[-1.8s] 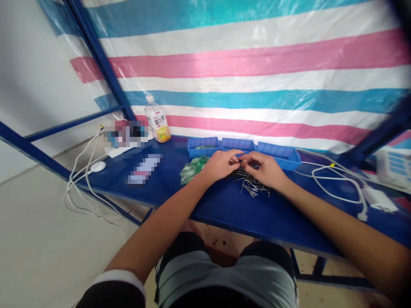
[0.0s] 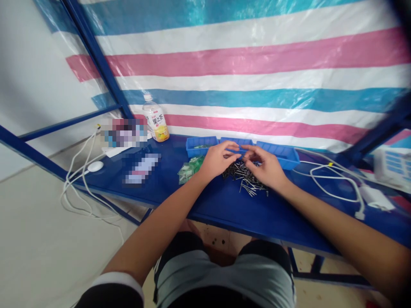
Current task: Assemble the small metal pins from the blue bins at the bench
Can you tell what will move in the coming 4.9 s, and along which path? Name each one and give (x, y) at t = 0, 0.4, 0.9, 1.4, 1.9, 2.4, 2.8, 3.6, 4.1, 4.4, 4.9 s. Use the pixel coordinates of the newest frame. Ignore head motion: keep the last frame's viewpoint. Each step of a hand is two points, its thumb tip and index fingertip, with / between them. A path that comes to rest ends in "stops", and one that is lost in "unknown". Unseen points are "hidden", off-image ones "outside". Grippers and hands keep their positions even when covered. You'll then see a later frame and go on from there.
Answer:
small blue plastic bin: (236, 145) (236, 145) (236, 145) (236, 145) (236, 145) (236, 145) (236, 145) (238, 141) (245, 133) (244, 136) (241, 141)
thin metal pin: (243, 157) (241, 157) (240, 156) (240, 159) (240, 159) (243, 153) (245, 150) (261, 139) hidden hidden hidden
left hand: (239, 156)/(240, 150) (241, 159)/(246, 154) (235, 155)/(238, 153) (236, 160)/(239, 161) (238, 157)/(241, 152) (241, 155)/(244, 154) (234, 152)/(238, 150) (225, 152)/(229, 151) (228, 147)/(234, 147) (229, 148)/(233, 147) (223, 147)/(230, 139)
right hand: (245, 161)/(240, 150) (245, 158)/(243, 157) (243, 159)/(242, 151) (242, 159)/(240, 159) (242, 161)/(240, 160) (243, 157)/(240, 156) (249, 150)/(246, 152) (261, 142)/(257, 143) (259, 145)/(255, 148) (256, 147)/(254, 147) (250, 149)/(247, 147)

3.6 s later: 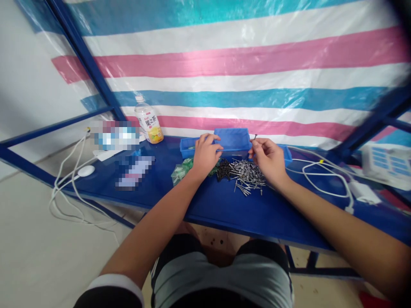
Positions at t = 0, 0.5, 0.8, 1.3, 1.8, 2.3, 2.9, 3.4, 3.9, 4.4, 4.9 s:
small blue plastic bin: (232, 141) (238, 133) (237, 136) (235, 141) (232, 144) stops
left hand: (220, 152)/(223, 151) (223, 148)/(228, 147) (223, 148)/(227, 147) (218, 147)/(224, 139) (213, 149)/(217, 143) (213, 149)/(220, 147) (216, 151)/(221, 150) (217, 152)/(221, 151) (219, 151)/(221, 151) (220, 149)/(220, 150) (225, 148)/(225, 151)
right hand: (254, 142)/(251, 143) (251, 145)/(249, 148) (249, 147)/(248, 147) (244, 148)/(241, 147) (242, 149)/(239, 148) (243, 151)/(237, 151) (244, 155)/(238, 152) (244, 153)/(239, 151) (246, 149)/(240, 147) (253, 167)/(252, 166) (254, 163)/(248, 164)

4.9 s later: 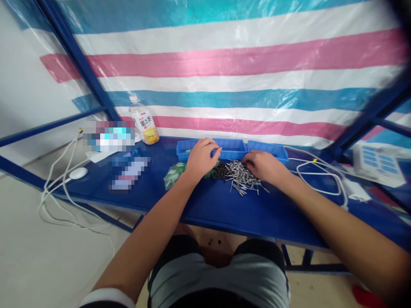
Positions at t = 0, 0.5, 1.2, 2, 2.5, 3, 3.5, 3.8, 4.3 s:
thin metal pin: (243, 163) (237, 154) (231, 153) (234, 156) (231, 160) (233, 158) (232, 158) (233, 158) (241, 153)
left hand: (221, 149)/(221, 151) (232, 157)/(236, 150) (230, 156)/(235, 156) (230, 158)/(234, 153) (228, 154)/(232, 150) (231, 161)/(232, 159) (231, 155)/(234, 145) (234, 157)/(235, 147) (228, 154)/(232, 153)
right hand: (250, 163)/(244, 165) (241, 157)/(237, 153) (234, 162)/(233, 157) (236, 159)/(236, 158) (233, 162)/(233, 162) (235, 159)/(235, 158) (233, 161)/(233, 160) (233, 161)/(235, 163) (243, 149)/(244, 151)

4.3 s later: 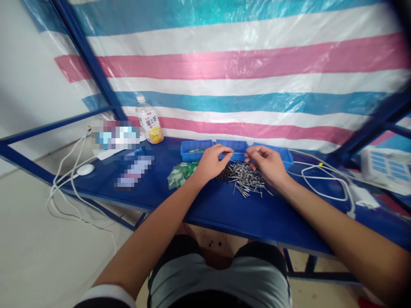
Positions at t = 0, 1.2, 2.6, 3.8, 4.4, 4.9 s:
thin metal pin: (245, 154) (247, 152) (239, 155) stops
left hand: (232, 155)/(235, 154) (228, 166)/(233, 164) (236, 159)/(241, 155) (230, 160)/(237, 157) (238, 158)/(239, 157) (239, 159)/(239, 157)
right hand: (247, 150)/(248, 152) (248, 149)/(248, 156) (241, 159)/(240, 156) (236, 163)/(239, 156) (237, 161)/(240, 151) (237, 162)/(238, 161)

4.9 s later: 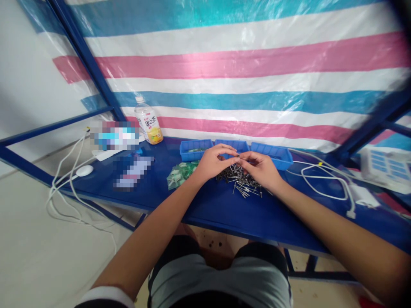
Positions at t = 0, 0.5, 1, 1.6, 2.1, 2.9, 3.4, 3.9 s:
left hand: (239, 159)/(238, 157) (230, 161)/(235, 160) (228, 171)/(236, 168) (229, 168)/(234, 167) (230, 157)/(234, 152) (233, 156)/(235, 151) (232, 157)/(239, 154) (233, 158)/(237, 153)
right hand: (237, 162)/(238, 161) (242, 152)/(241, 154) (242, 154)/(243, 162) (240, 155)/(242, 162) (239, 158)/(239, 157) (237, 162)/(237, 160) (244, 158)/(242, 153) (238, 162)/(237, 158)

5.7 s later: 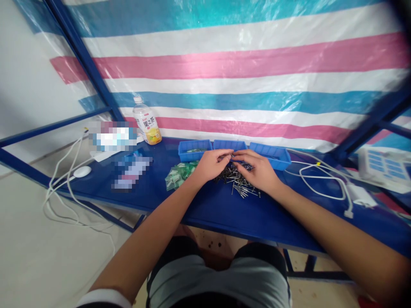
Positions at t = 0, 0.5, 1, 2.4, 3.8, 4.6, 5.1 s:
thin metal pin: (232, 157) (234, 159) (233, 158) (247, 151) (235, 159) (237, 160) (237, 156)
left hand: (231, 157)/(236, 153) (227, 156)/(225, 155) (231, 159)/(227, 156) (229, 168)/(231, 166) (231, 158)/(236, 153) (236, 161)/(242, 155) (231, 159)/(232, 143)
right hand: (237, 164)/(231, 161) (238, 162)/(234, 160) (239, 161)/(235, 155) (251, 145)/(248, 152) (235, 163)/(236, 159) (239, 161)/(237, 159) (238, 159)/(237, 155)

